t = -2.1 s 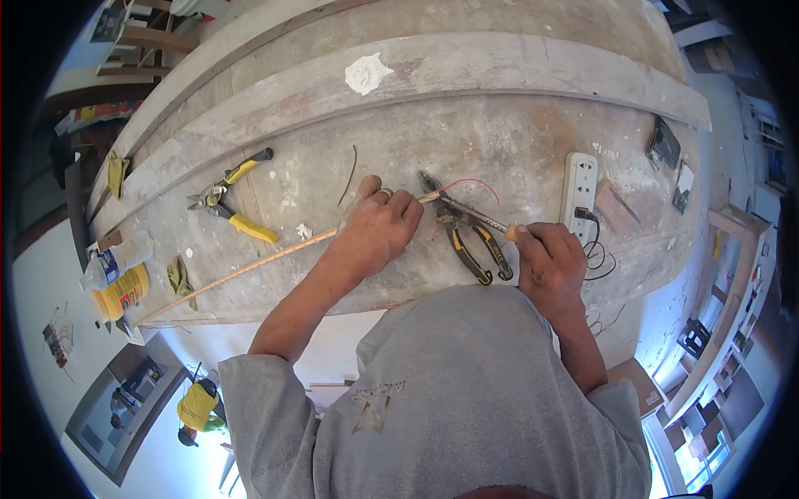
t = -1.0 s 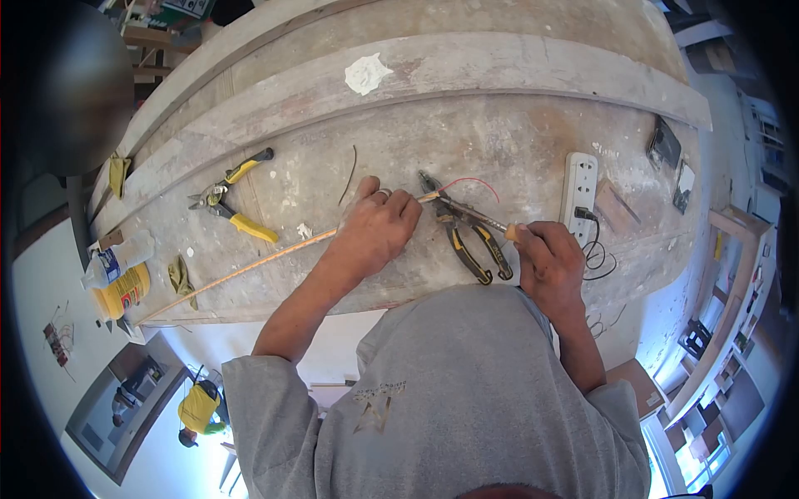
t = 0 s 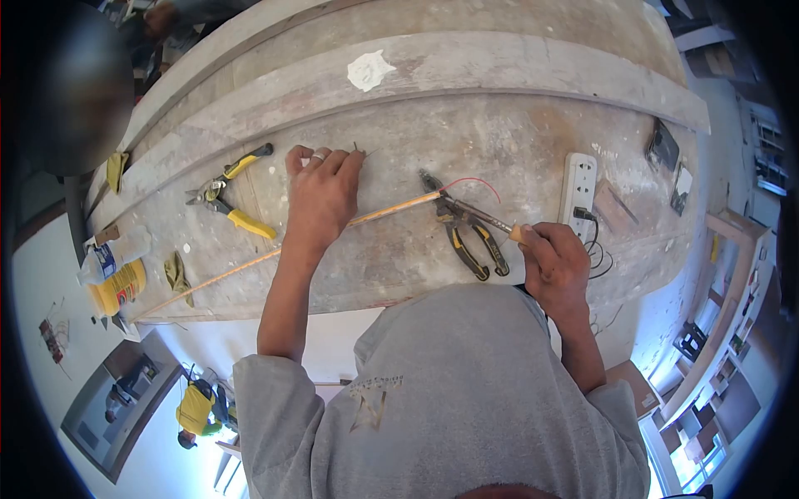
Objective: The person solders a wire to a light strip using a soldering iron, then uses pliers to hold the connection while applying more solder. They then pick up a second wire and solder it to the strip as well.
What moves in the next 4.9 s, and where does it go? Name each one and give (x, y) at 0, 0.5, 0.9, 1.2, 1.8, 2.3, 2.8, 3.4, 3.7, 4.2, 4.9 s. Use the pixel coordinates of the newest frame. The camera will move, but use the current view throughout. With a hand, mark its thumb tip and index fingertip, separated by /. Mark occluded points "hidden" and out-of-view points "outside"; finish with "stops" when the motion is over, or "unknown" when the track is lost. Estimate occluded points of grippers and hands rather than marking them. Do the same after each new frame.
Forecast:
LED light strip with red wire: (275, 252) (275, 252) (292, 246) (292, 246) (293, 245) (292, 247) (287, 252) (289, 250) (291, 245) stops
left hand: (351, 170)/(359, 154) (344, 181)/(343, 163) (387, 210)/(387, 194) (389, 215)/(389, 205) (387, 212)/(387, 204) (386, 213)/(386, 205) (380, 219)/(379, 211) (379, 218)/(384, 204) (383, 212)/(389, 198) (389, 206)/(395, 194) (392, 206)/(399, 192)

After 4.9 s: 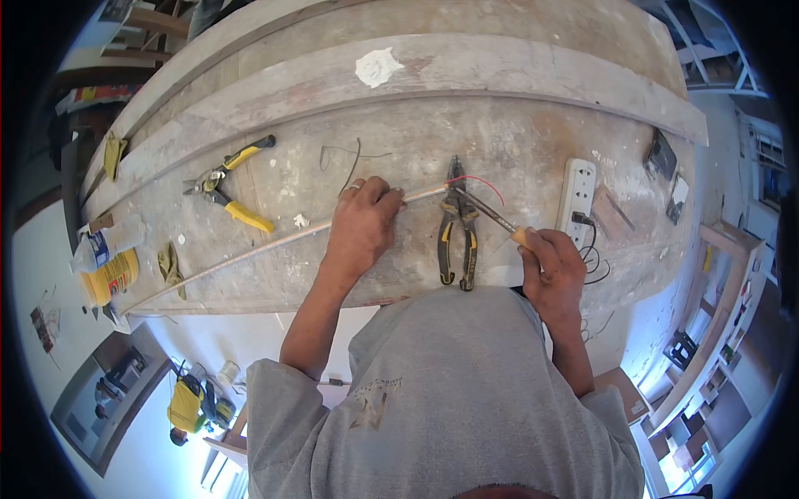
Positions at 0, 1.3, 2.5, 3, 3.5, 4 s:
wooden-handled soldering iron: (511, 228) (512, 234) (518, 238) (525, 241) (524, 242) (516, 233)
thin silver solder wire: (350, 151) (350, 151) (350, 151) (350, 151) (395, 169) (441, 190)
left hand: (394, 204)/(401, 190) (386, 204)/(395, 188) (393, 198)/(396, 183) (371, 188)/(370, 172) (366, 171)/(384, 162) (404, 200)/(430, 185)
right hand: (525, 247)/(527, 228) (527, 251)/(529, 231) (529, 256)/(532, 234) (532, 259)/(537, 235) (534, 260)/(541, 240) (527, 250)/(532, 230)

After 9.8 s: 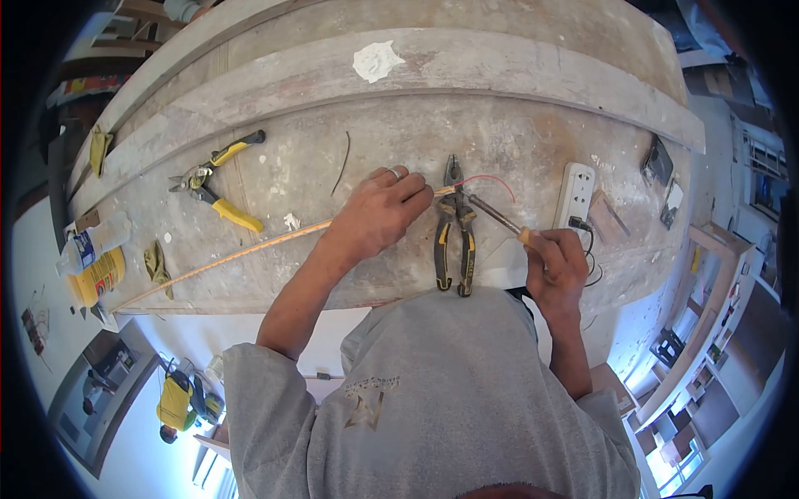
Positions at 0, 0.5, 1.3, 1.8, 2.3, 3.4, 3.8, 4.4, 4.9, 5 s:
wooden-handled soldering iron: (519, 231) (520, 229) (516, 233) (519, 228) (517, 229) (514, 232) (523, 237) (528, 245) stops
left hand: (411, 208)/(422, 195) (411, 208)/(422, 195) (404, 208)/(425, 190) (403, 209)/(424, 191) (409, 208)/(424, 193) (408, 207)/(423, 193) (403, 199)/(411, 188) (401, 181)/(402, 174) (412, 217)/(428, 206) (409, 221)/(428, 208)

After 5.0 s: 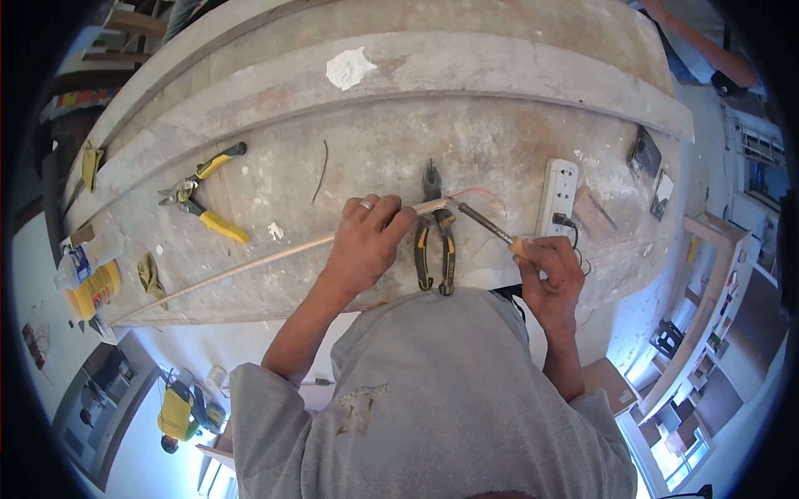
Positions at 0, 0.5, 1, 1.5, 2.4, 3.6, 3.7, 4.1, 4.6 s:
left hand: (389, 225)/(407, 212) (386, 227)/(406, 211) (385, 222)/(403, 209) (382, 217)/(399, 203) (400, 202)/(406, 191) unknown
right hand: (521, 255)/(527, 241) (522, 253)/(521, 239) (525, 256)/(528, 238) (517, 252)/(520, 234) (512, 251)/(516, 231) (510, 251)/(513, 233) (510, 250)/(513, 232) (513, 256)/(517, 239) (505, 256)/(510, 238)

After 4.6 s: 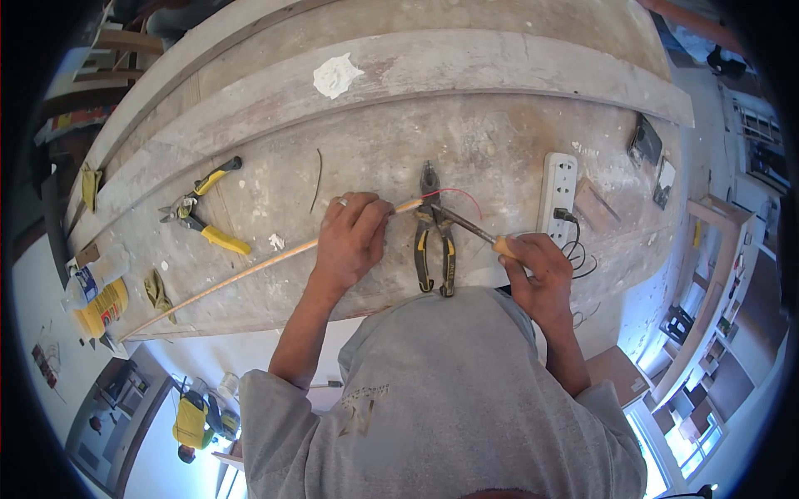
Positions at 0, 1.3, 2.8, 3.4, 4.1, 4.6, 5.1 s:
thin silver solder wire: hidden hidden (408, 207) (408, 207) (407, 207) (406, 207) (303, 178)
left hand: (381, 213)/(387, 204) (387, 211)/(393, 201) (389, 213)/(393, 203) (386, 213)/(392, 203) (387, 214)/(393, 202) (385, 215)/(390, 203) (284, 189)/(288, 177)

